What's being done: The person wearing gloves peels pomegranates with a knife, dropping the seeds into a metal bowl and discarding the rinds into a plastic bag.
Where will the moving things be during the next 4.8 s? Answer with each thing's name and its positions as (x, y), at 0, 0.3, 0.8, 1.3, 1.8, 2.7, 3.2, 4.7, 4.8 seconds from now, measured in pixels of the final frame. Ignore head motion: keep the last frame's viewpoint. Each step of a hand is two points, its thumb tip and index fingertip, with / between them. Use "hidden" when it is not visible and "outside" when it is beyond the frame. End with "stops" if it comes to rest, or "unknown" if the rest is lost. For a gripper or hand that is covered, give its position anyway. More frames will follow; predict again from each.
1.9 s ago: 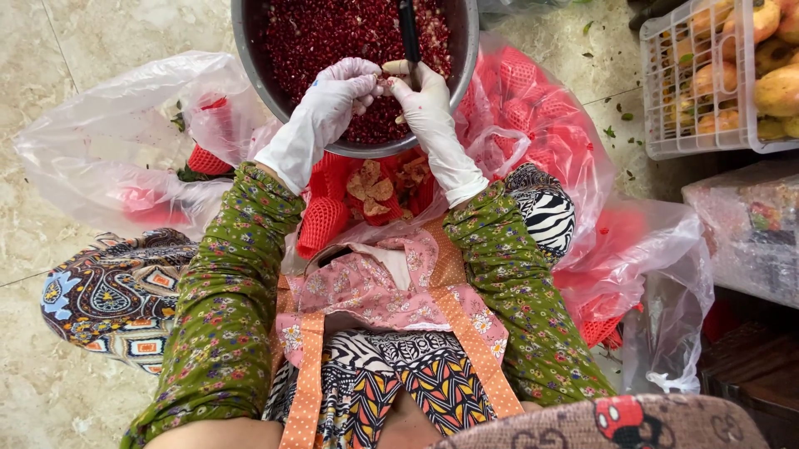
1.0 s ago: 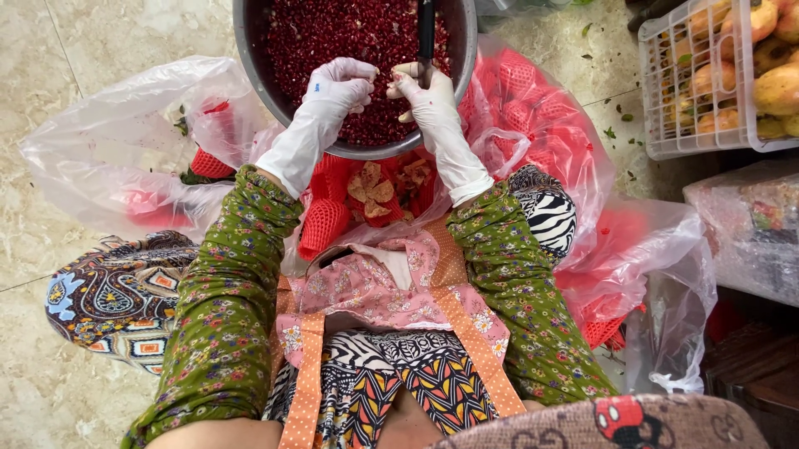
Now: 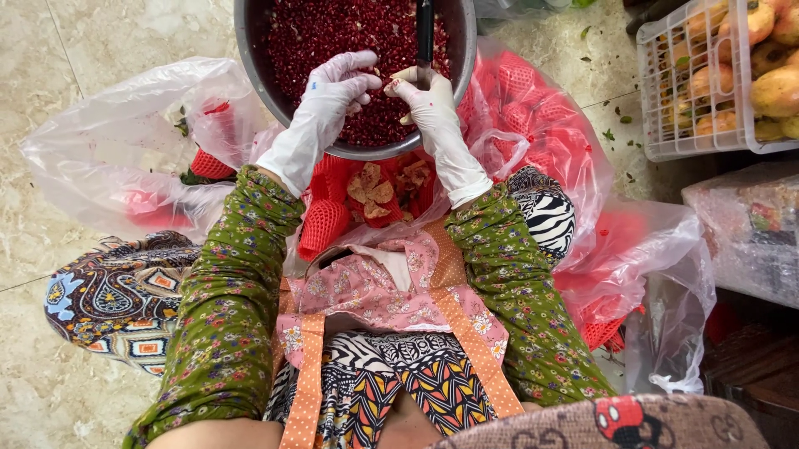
black-handled knife: (424, 62) (420, 65) (446, 53) (476, 54) (468, 60) (457, 65) (444, 68) (440, 51) (443, 52)
small scrap of pomegranate pith: (383, 85) (389, 85) hidden hidden hidden hidden (343, 21) (396, 80) (394, 81)
left hand: (367, 78)/(373, 62) (382, 80)/(386, 79) (352, 58)/(349, 40) (363, 37)/(368, 15) (347, 89)/(347, 79) (334, 4)/outside (343, 15)/(347, 18) (386, 82)/(392, 76) (384, 82)/(388, 76)
right hand: (398, 80)/(397, 79) (390, 88)/(392, 86) (422, 77)/(426, 47) (452, 71)/(448, 53) (445, 74)/(440, 55) (436, 88)/(428, 72) (416, 88)/(416, 69) (409, 74)/(405, 61) (411, 72)/(409, 60)

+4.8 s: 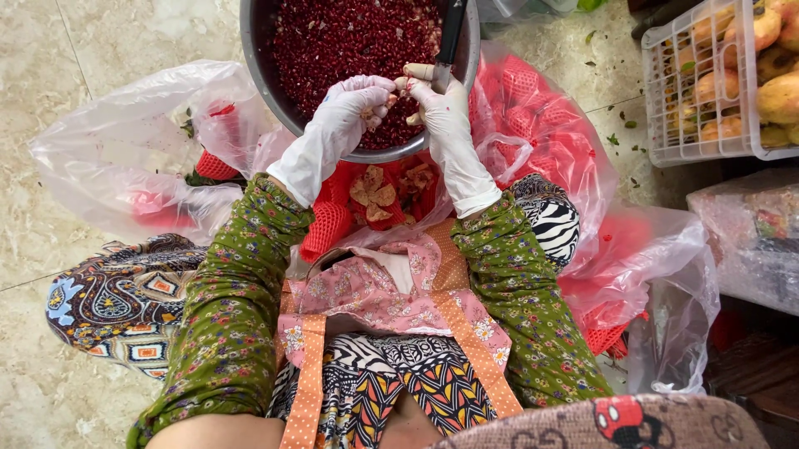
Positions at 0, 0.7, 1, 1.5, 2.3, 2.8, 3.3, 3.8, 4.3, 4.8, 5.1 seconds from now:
black-handled knife: (444, 62) (447, 72) (433, 74) (457, 75) (459, 82) (379, 150) (390, 97) (353, 156) (309, 158) (352, 149) (381, 157)
red pomegranate: hidden hidden hidden hidden hidden hidden hidden hidden (156, 146) (209, 127) (338, 136)
red foam net sleeve: (216, 163) (216, 163) (216, 163) (216, 163) (216, 163) (216, 163) (188, 155) (160, 147) (132, 139) (157, 127) (296, 134)
left hand: (386, 90)/(390, 85) (360, 199)/(363, 186) (339, 167)/(341, 158) (371, 84)/(375, 72) (396, 76)/(402, 73) (371, 196)/(373, 181) (183, 130)/(179, 122) (204, 161)/(189, 141) (140, 126)/(132, 127) (161, 129)/(190, 107) (271, 106)/(308, 92)
right hand: (413, 82)/(411, 69) (414, 98)/(424, 58) (408, 106)/(416, 79) (430, 92)/(431, 89) (423, 106)/(425, 91) (378, 187)/(379, 174) (361, 116)/(348, 110) (321, 171)/(309, 155) (310, 177)/(299, 122) (327, 163)/(321, 120) (352, 156)/(366, 106)

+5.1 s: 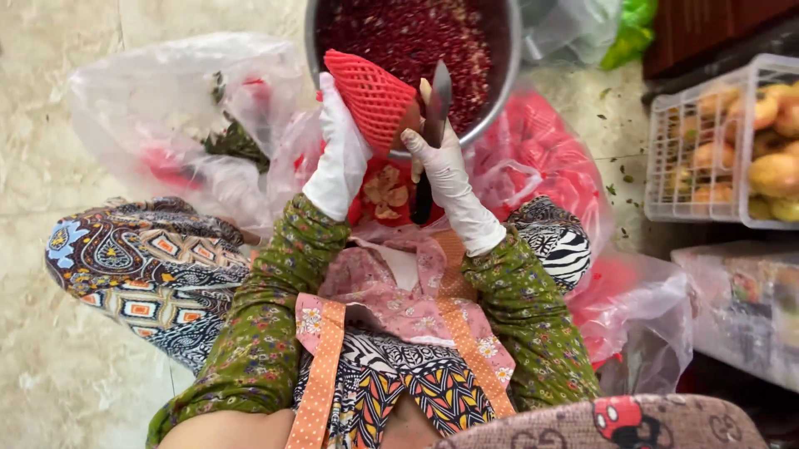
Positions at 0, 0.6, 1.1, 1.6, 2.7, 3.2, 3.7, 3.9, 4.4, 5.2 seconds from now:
black-handled knife: (431, 140) (507, 161) (487, 131) (470, 125) (472, 139) (466, 136) (471, 137) (461, 130) (461, 129) (451, 135)
red pomegranate: (387, 115) (514, 116) (457, 104) (421, 58) (425, 62) (415, 82) (421, 61) (418, 75) (415, 82) (417, 90)
red foam net sleeve: (372, 100) (434, 176) (416, 165) stops
left hand: (324, 76)/(360, 69) (432, 184)/(424, 169) (426, 111)/(447, 107) (409, 44)/(406, 23) (439, 97)/(420, 25) (399, 47)/(429, 64) (435, 78)/(415, 32) (415, 50)/(427, 60) (409, 51)/(426, 61) (409, 62)/(414, 68)
right hand: (406, 134)/(422, 89) (556, 107)/(516, 107) (497, 106)/(474, 107) (453, 106)/(451, 61) (459, 97)/(451, 68) (451, 120)/(448, 76) (457, 105)/(450, 69) (448, 121)/(450, 70) (446, 119)/(447, 74) (455, 75)/(440, 99)

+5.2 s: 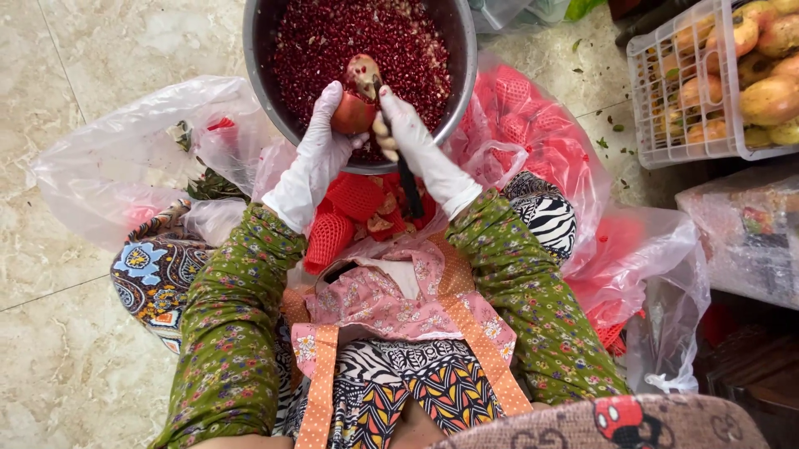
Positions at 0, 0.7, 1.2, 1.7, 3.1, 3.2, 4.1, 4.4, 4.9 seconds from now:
black-handled knife: (397, 150) (428, 169) (434, 200) (407, 164) (407, 161) (407, 158) (403, 156) (405, 158) (402, 148)
red pomegranate: (352, 111) (317, 79) (330, 90) (347, 90) (341, 88) (343, 87) (333, 72) (340, 84) (338, 78)
pomegranate crown cap: (363, 75) (368, 130) (388, 199) stops
left hand: (333, 86)/(346, 88) (305, 85)/(305, 46) (314, 66)/(325, 63) (337, 65)/(342, 57) (345, 75)/(333, 51) (352, 79)/(337, 52) (317, 57)/(312, 53) (334, 70)/(331, 48) (339, 65)/(334, 47)
right hand: (388, 88)/(379, 115) (400, 134)/(404, 167) (404, 198)/(386, 185) (382, 133)/(372, 98) (378, 127)/(375, 83) (378, 127)/(375, 83) (382, 128)/(371, 84) (381, 124)/(373, 80) (371, 128)/(371, 71)

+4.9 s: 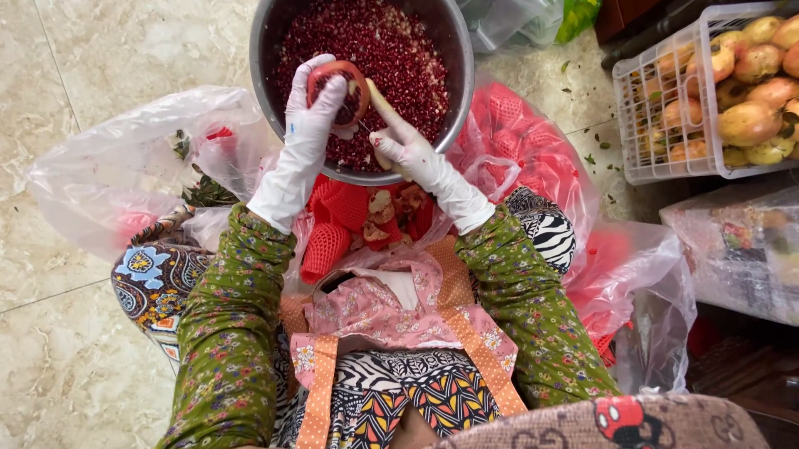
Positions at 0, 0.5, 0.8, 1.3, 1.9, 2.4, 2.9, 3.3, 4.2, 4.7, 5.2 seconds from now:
black-handled knife: (399, 160) (402, 154) (401, 171) (401, 155) (399, 151) (403, 163) (396, 156) (421, 149) (400, 125) (399, 125) (409, 124)
red pomegranate: (338, 92) (337, 110) (338, 97) (339, 95) (333, 107) (339, 95) (339, 120) (364, 95) (367, 83) stops
left hand: (340, 80)/(335, 64) (315, 80)/(330, 91) (326, 87)/(319, 68) (340, 92)/(332, 67) (306, 79)/(338, 94) (348, 97)/(326, 67) (317, 88)/(361, 119) (357, 73)/(359, 71) (340, 60)/(345, 58) (345, 66)/(345, 71) (315, 61)/(331, 59)
right hand: (369, 140)/(370, 86) (381, 139)/(377, 97) (377, 143)/(366, 109) (374, 143)/(368, 99) (380, 140)/(374, 93) (375, 138)/(372, 98) (379, 148)/(373, 100) (395, 88)/(391, 77) (374, 73)/(373, 73) (364, 87)/(369, 78) (380, 90)/(381, 95)

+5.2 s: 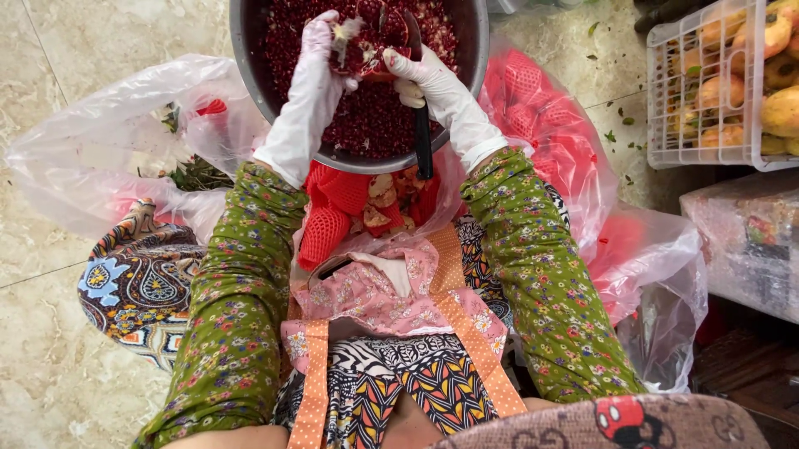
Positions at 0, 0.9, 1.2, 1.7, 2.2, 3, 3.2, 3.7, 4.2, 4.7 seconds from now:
black-handled knife: (419, 97) (410, 105) (417, 118) (430, 109) (436, 96) (421, 78) (419, 88) (381, 86) (404, 73) (377, 83)
red pomegranate: (371, 50) (370, 53) (369, 59) (370, 56) (341, 30) (288, 12) stops
small pomegranate wedge: hidden hidden (333, 129) (333, 129) (333, 129) (343, 127) (337, 121) (357, 63) (368, 50) (377, 36)
left hand: (319, 24)/(336, 22) (376, 70)/(357, 20) (359, 67)/(355, 23) (360, 64)/(357, 26) (339, 59)/(330, 3) (343, 113)/(338, 111) (361, 121)/(345, 110) (335, 33)/(367, 49) (357, 26)/(367, 26) (352, 26)/(377, 21)
right hand: (388, 59)/(390, 64) (403, 31)/(391, 56) (403, 38)/(382, 71) (403, 49)/(408, 16) (444, 17)/(416, 17) (442, 78)/(417, 56) (423, 93)/(416, 67) (389, 114)/(402, 80) (397, 107)/(393, 103) (382, 107)/(377, 104)

